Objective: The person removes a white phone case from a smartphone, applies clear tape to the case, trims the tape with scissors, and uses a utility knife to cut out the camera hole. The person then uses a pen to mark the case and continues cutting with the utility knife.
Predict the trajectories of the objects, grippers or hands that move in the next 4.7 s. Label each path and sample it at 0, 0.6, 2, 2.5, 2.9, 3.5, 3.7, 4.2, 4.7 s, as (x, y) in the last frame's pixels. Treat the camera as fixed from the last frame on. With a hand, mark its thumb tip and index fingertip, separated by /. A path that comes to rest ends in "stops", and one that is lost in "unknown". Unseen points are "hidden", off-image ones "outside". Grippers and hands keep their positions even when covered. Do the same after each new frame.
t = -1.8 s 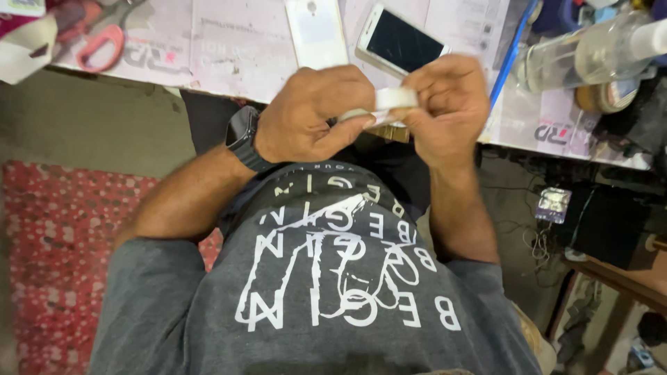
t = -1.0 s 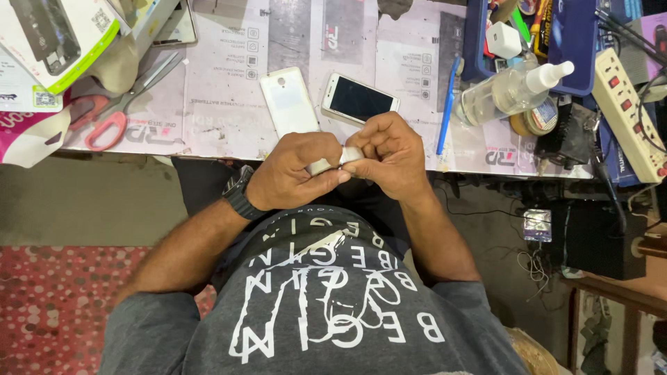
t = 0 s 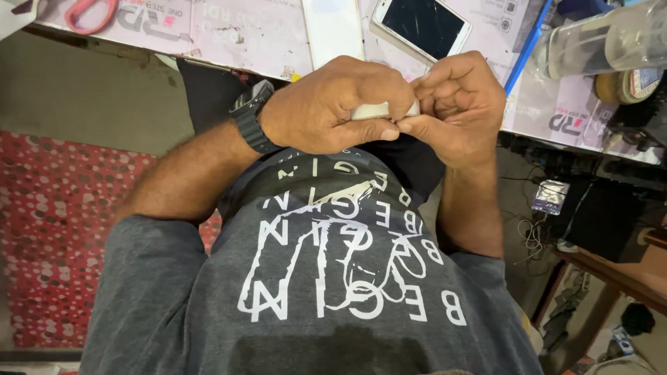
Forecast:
roll of clear tape: (384, 108) (384, 114) (394, 54) (394, 52) (390, 64) (279, 128) (210, 149) (176, 130) (320, 30)
pink-handled scissors: (90, 12) (90, 12) (90, 12) (90, 12) (90, 12) (90, 12) (90, 12) (266, 8) hidden
left hand: (398, 134)/(387, 117) (396, 140)/(377, 127) (367, 84)/(369, 68) (365, 77)/(359, 59) (361, 69)/(352, 62) (263, 121)/(253, 114) (193, 138)/(182, 117) (174, 139)/(156, 133) (289, 5)/outside
right hand: (405, 119)/(432, 78) (404, 126)/(431, 83) (379, 92)/(403, 83) (376, 88)/(395, 82) (373, 100)/(400, 85) (323, 103)/(330, 97) (228, 76)/(218, 52) (326, 31)/(327, 14) outside

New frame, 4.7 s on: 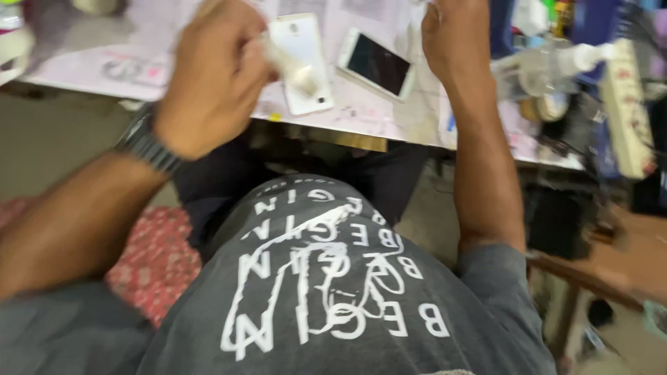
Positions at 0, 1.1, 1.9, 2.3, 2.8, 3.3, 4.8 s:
roll of clear tape: (291, 65) (348, 73) (360, 79) (362, 82) (357, 88) (357, 98) (374, 8)
left hand: (262, 43)/(258, 39) (282, 36)/(297, 45) (325, 80)/(314, 77) (330, 96)/(322, 84) (325, 93)/(317, 87) (320, 95)/(311, 94) outside/(344, 15)
right hand: (425, 12)/outside (357, 100)/(365, 71) (359, 106)/(362, 87) (361, 109)/(364, 89) (356, 116)/(359, 95) (360, 122)/(363, 101) outside

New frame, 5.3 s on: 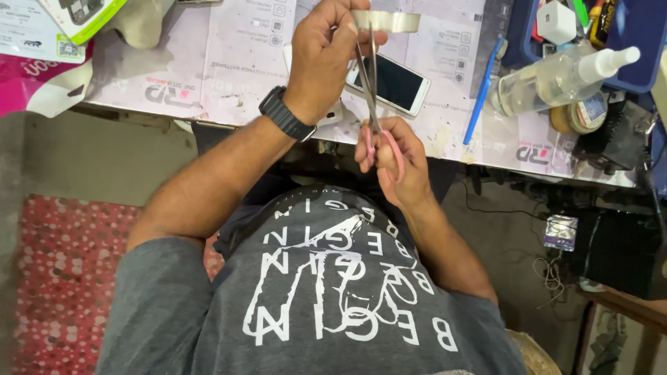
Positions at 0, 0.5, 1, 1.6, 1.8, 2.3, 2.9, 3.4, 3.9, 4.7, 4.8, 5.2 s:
roll of clear tape: (386, 22) (393, 41) (361, 64) (358, 106) (351, 112) (355, 99) (357, 100) (359, 98) (364, 93) (382, 26) (392, 15) (405, 38)
pink-handled scissors: (375, 123) (372, 101) (427, 133) (399, 86) (391, 97) (388, 96) (384, 99) (383, 97) (389, 90) (415, 112) (376, 135) (373, 112)
left hand: (352, 17)/(355, 34) (357, 40)/(357, 55) (328, 57)/(339, 60) (229, 109)/(220, 104) (230, 124)/(227, 121) (314, 95)/(320, 91) (338, 91)/(335, 100) (339, 90)/(352, 91) (337, 81)/(341, 94) (341, 10)/(352, 16) (346, 5)/(361, 4) (364, 31)/(374, 30)
right hand: (384, 142)/(368, 132) (380, 120)/(366, 107) (400, 136)/(418, 104) (381, 110)/(408, 79) (372, 116)/(400, 83) (390, 108)/(404, 83) (386, 106)/(402, 84) (389, 104)/(401, 84) (392, 99)/(407, 77) (408, 151)/(404, 126) (381, 166)/(372, 137) (372, 134)/(367, 122)

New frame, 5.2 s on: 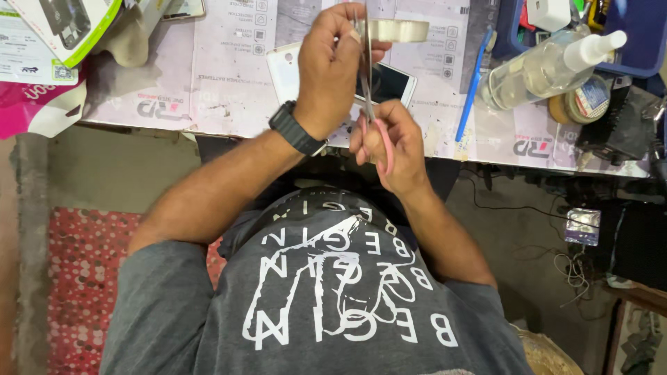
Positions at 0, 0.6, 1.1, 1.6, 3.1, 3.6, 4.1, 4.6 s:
roll of clear tape: (395, 31) (403, 49) outside (398, 5) hidden hidden hidden hidden
pink-handled scissors: (370, 109) (380, 98) (430, 22) hidden hidden (478, 23) stops
white phone case: (286, 73) (286, 73) (286, 73) (286, 73) (286, 73) (313, 109) (314, 107) (330, 106)
left hand: (352, 30)/(363, 27) (364, 44)/(375, 40) outside outside (370, 45)/(371, 50) (329, 153)/(319, 133) (329, 154)/(314, 130) (306, 97)/(315, 41)
right hand: (368, 132)/(365, 120) (374, 118)/(376, 111) (437, 13)/(458, 6) (425, 25)/(433, 22) (389, 62)/(391, 58) (350, 75)/(357, 74) (341, 76)/(344, 76) (358, 74)/(388, 19)

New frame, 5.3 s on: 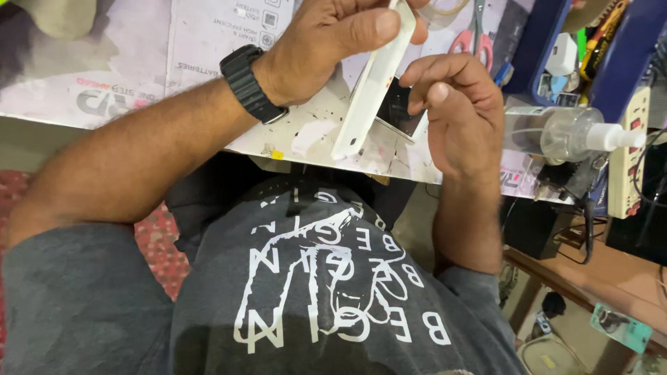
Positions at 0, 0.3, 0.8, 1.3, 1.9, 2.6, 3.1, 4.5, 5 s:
white phone case: (374, 81) (362, 85) (363, 97) (364, 97) (366, 97) (361, 93) (364, 94) (371, 66) (411, 54)
left hand: (387, 23)/(409, 29) (383, 41)/(409, 25) (381, 55)/(407, 29) (389, 58)/(411, 19) (394, 57)/(406, 27) (386, 49)/(402, 27) (393, 52)/(404, 29) (367, 29)/(382, 36) outside/(386, 19)
right hand: (440, 89)/(432, 82) (428, 85)/(416, 89) (415, 84)/(395, 75) (412, 83)/(397, 79) (409, 79)/(403, 76) (410, 81)/(395, 83) (407, 78)/(397, 74) (374, 69)/(425, 27) (462, 112)/(475, 99)

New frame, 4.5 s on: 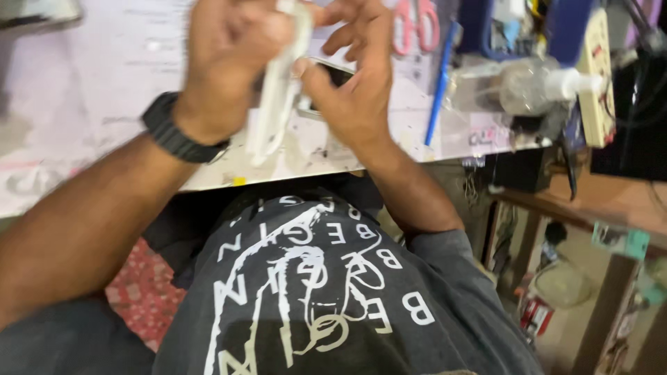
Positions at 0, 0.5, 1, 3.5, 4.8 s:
white phone case: (279, 83) (281, 62) (252, 56) (249, 25) (326, 58)
left hand: (274, 36)/(298, 35) outside/(296, 16) outside outside outside
right hand: (307, 66)/(344, 12) (417, 83)/(427, 67) (459, 111)/(518, 125) outside (490, 46)/(474, 62)

